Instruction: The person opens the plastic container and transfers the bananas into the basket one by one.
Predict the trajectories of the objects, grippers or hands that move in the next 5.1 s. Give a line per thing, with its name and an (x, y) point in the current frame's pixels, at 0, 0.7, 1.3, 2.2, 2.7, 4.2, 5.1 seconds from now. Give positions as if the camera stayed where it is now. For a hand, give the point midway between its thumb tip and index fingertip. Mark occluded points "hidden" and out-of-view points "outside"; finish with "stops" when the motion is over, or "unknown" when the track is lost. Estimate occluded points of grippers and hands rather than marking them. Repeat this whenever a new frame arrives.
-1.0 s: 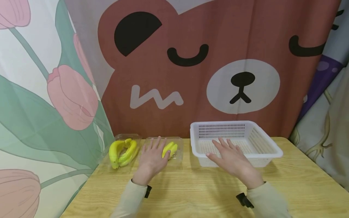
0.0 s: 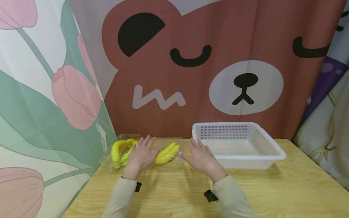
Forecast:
left hand: (159, 143) (156, 146) (156, 154) (151, 153) stops
right hand: (183, 147) (176, 144) (177, 154) (177, 156) (177, 156) (181, 153) (182, 149)

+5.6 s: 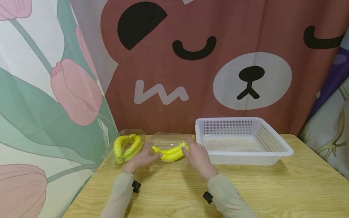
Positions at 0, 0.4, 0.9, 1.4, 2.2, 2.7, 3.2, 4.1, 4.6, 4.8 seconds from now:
clear plastic clamshell container: (170, 148) (169, 146) (169, 147) (170, 141) stops
pair of yellow bananas: (171, 154) (171, 154) (171, 154) (171, 154) (171, 154) (171, 154) (167, 152) (166, 146) (166, 138) (166, 136)
right hand: (186, 143) (186, 143) (186, 143) (187, 134) (179, 138) (175, 145) (173, 152) (171, 151) (170, 141) (171, 139)

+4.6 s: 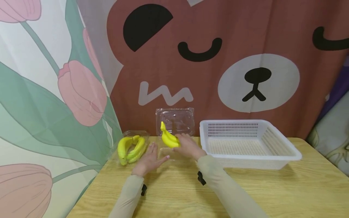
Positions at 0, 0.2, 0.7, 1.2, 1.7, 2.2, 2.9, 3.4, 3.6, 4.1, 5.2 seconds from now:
pair of yellow bananas: (171, 140) (171, 137) (178, 132) (185, 130) (190, 130) (203, 129) (224, 128) (240, 131) (245, 132) (250, 134) (247, 146)
right hand: (175, 143) (175, 140) (180, 136) (187, 134) (193, 133) (205, 133) (225, 134) (241, 136) (246, 138) (253, 140) (254, 139)

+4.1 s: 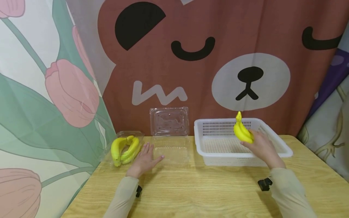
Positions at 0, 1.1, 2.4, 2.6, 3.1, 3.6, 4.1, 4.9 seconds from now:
pair of yellow bananas: (243, 133) (240, 145) stops
right hand: (246, 138) (247, 137) (248, 136) (247, 136) (246, 135) (232, 134) (214, 134) (170, 143)

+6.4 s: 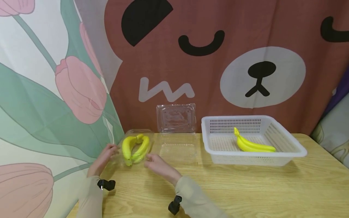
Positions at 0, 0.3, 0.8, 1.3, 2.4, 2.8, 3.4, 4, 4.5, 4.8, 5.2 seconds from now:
clear plastic container of greenish bananas: (135, 149) (134, 149) (133, 150) (132, 139) (150, 131) (157, 129) (169, 130) (178, 131) (185, 131) (192, 130) (203, 129)
left hand: (119, 148) (119, 149) (118, 147) (117, 140) (133, 130) (139, 128) (152, 130) (162, 131) (169, 131) (176, 130) (187, 130)
right hand: (145, 160) (144, 162) (144, 162) (149, 146) (168, 129) (176, 128) (188, 129) (199, 129) (206, 130) (214, 129) (225, 128)

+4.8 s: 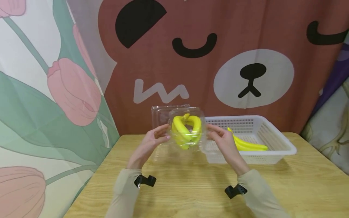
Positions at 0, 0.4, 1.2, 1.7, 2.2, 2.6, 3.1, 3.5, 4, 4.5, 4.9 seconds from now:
clear plastic container of greenish bananas: (187, 130) (197, 129) (216, 130) (216, 131) (218, 132) (219, 137) (223, 151) (226, 162) (232, 178) (236, 187) (236, 193)
left hand: (171, 131) (181, 130) (202, 131) (202, 131) (203, 132) (201, 134) (202, 145) (204, 156) (208, 170) (212, 179) (215, 186)
right hand: (208, 129) (219, 128) (241, 129) (241, 129) (244, 129) (247, 135) (253, 150) (258, 161) (266, 177) (270, 189) (269, 198)

